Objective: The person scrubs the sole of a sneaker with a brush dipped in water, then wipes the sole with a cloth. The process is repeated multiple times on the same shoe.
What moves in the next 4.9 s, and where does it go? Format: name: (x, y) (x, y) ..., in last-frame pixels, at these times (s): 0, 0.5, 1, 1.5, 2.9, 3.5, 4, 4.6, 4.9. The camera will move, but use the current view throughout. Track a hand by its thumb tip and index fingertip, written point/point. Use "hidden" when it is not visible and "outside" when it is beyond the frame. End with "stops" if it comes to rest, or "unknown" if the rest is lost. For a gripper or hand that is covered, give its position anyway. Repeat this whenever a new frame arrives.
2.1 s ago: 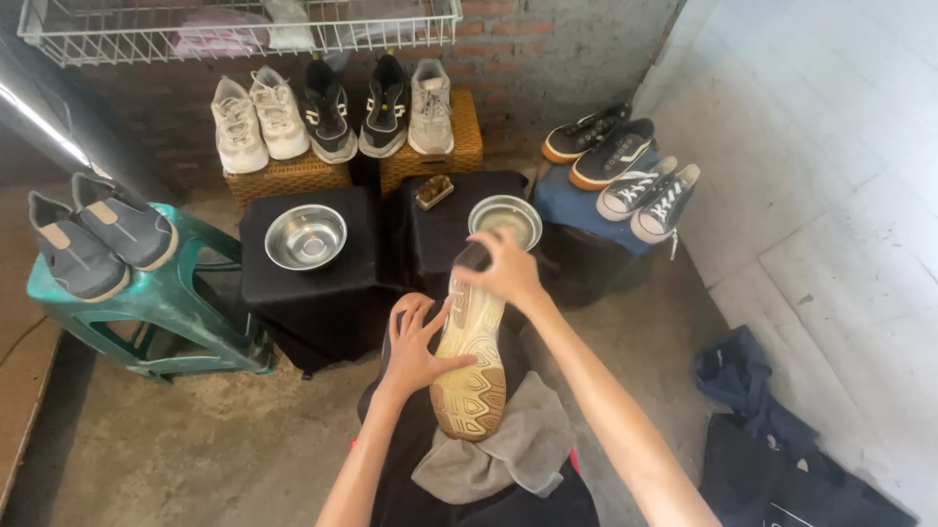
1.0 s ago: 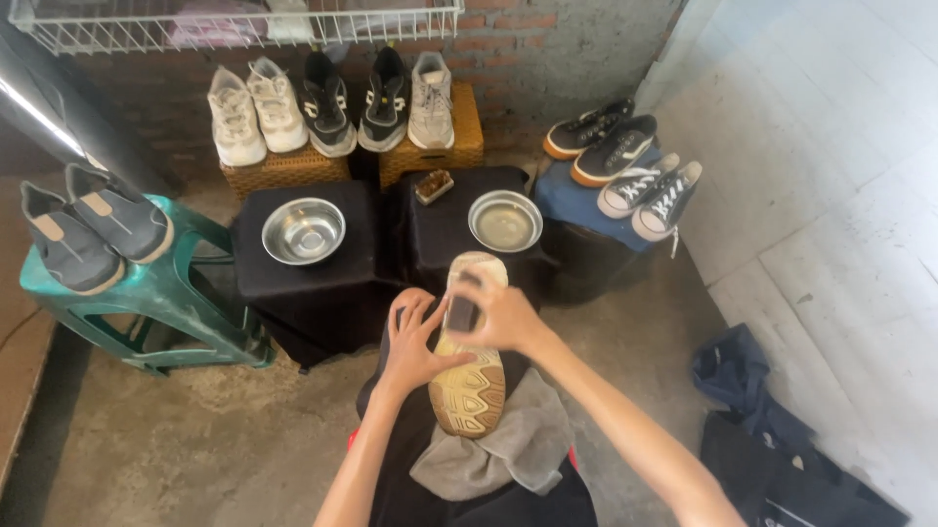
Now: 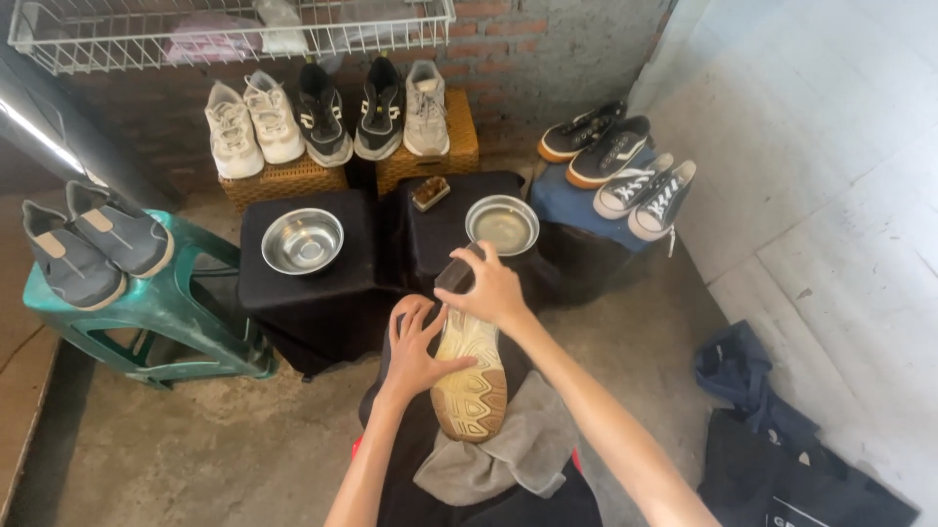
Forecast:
dark scrubbing brush: (457, 272) (459, 284) (484, 307) (488, 315) (482, 280) (492, 247) (484, 262) (492, 255) (513, 236)
right hand: (434, 294)/(453, 256) (436, 300)/(459, 261) (453, 326)/(483, 286) (459, 334)/(490, 293) (456, 304)/(475, 248) (466, 250)/(503, 231) (464, 286)/(472, 242) (468, 274)/(480, 232) (489, 248)/(515, 220)

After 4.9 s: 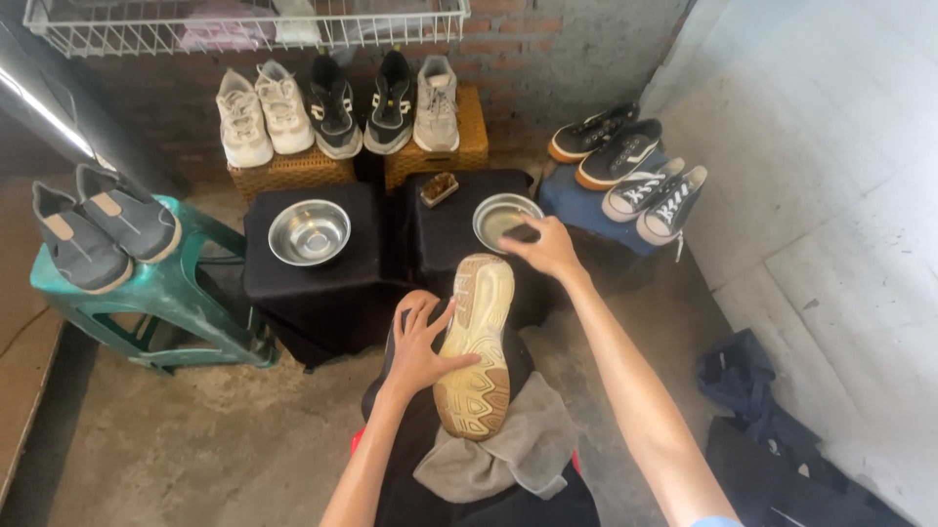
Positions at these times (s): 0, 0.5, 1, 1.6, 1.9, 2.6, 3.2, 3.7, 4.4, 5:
dark scrubbing brush: (520, 234) (502, 238) (488, 244) (471, 250) (475, 249) (476, 244) (475, 242) (486, 245) (490, 261) (499, 259)
right hand: (497, 245)/(523, 218) (476, 250)/(502, 219) (463, 250)/(497, 227) (447, 257)/(484, 236) (451, 257)/(487, 234) (449, 256)/(484, 247) (448, 254)/(483, 242) (464, 259)/(489, 230) (461, 269)/(494, 248) (474, 259)/(512, 244)

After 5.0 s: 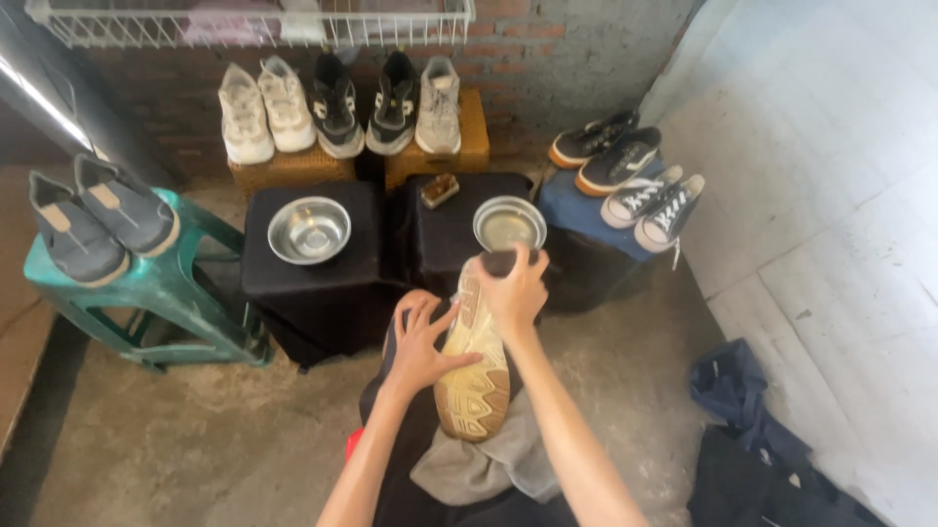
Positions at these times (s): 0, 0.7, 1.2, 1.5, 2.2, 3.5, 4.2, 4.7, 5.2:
dark scrubbing brush: (501, 262) (488, 280) (468, 273) (482, 287) (467, 297) (512, 278) (510, 322) (503, 302) (498, 307)
right hand: (477, 261)/(515, 247) (461, 281)/(499, 265) (447, 294)/(465, 250) (466, 314)/(470, 267) (448, 324)/(456, 279) (490, 298)/(509, 257) (493, 353)/(497, 306) (481, 325)/(496, 288) (478, 336)/(489, 293)

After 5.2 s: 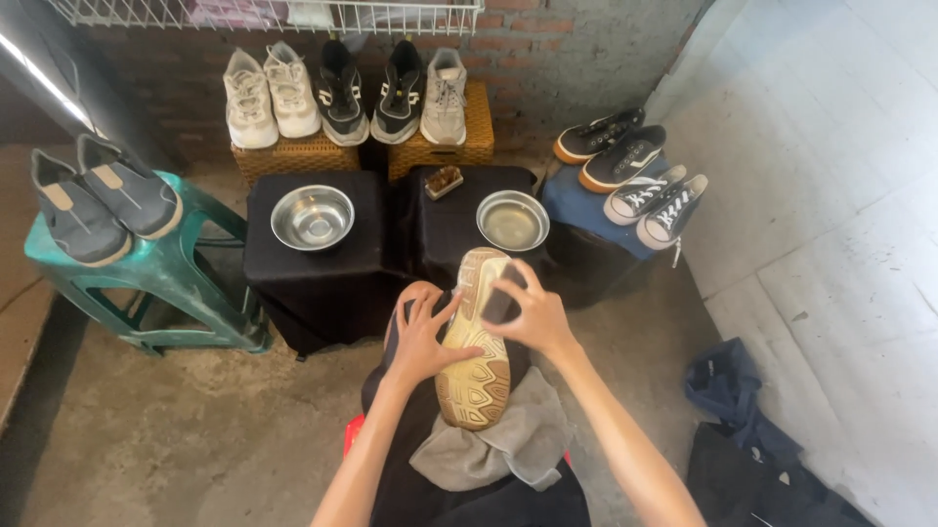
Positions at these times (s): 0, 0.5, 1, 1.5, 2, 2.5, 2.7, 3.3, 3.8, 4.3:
dark scrubbing brush: (500, 300) (506, 316) (480, 333) (473, 320) (475, 310) (472, 325) (494, 271) (491, 272) (480, 318) (470, 300)
right hand: (478, 328)/(491, 286) (483, 345)/(494, 303) (462, 372)/(465, 320) (458, 358)/(459, 307) (459, 346)/(460, 295) (455, 362)/(458, 312) (470, 297)/(484, 246) (468, 297)/(481, 242) (462, 356)/(462, 294) (448, 331)/(458, 278)

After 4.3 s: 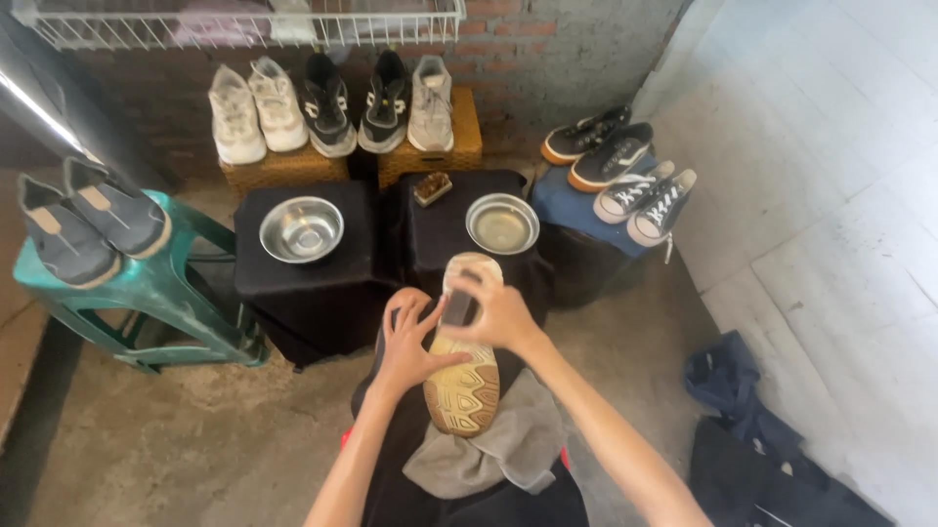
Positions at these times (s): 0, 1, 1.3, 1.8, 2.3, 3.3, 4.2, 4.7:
dark scrubbing brush: (459, 306) (487, 268) (476, 321) (470, 333) (478, 282) (498, 257) (487, 343) (482, 320)
right hand: (438, 338)/(446, 284) (465, 290)/(478, 246) (457, 355)/(456, 299) (452, 372)/(451, 318) (454, 307)/(466, 259) (476, 276)/(489, 236) (468, 375)/(468, 324) (461, 351)/(469, 302)

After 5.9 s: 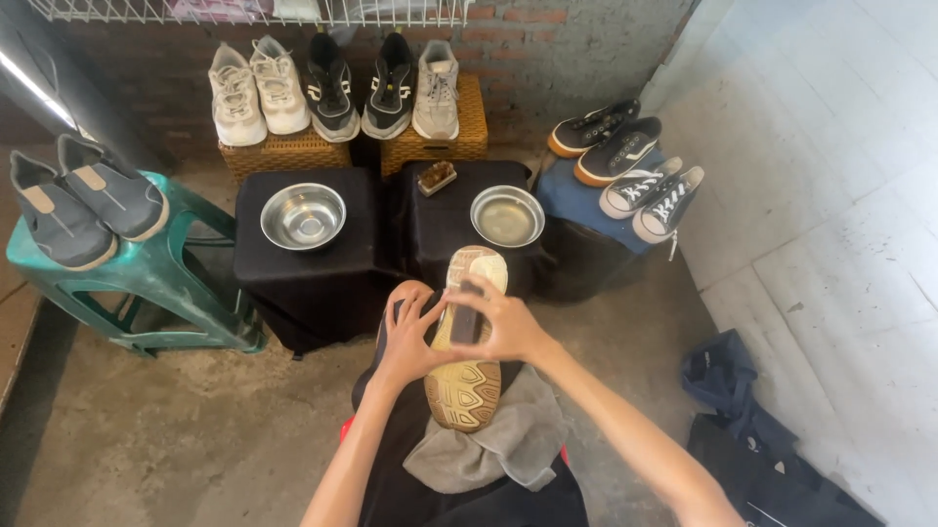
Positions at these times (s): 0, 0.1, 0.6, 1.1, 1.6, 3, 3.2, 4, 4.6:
dark scrubbing brush: (466, 319) (474, 304) (468, 310) (467, 318) (469, 300) (506, 248) (501, 275) (491, 331) (497, 295)
right hand: (446, 358)/(445, 300) (456, 339)/(457, 285) (453, 350)/(447, 292) (448, 360)/(441, 298) (446, 329)/(450, 275) (479, 265)/(502, 224) (477, 296)/(496, 253) (469, 362)/(476, 310) (470, 320)/(482, 278)

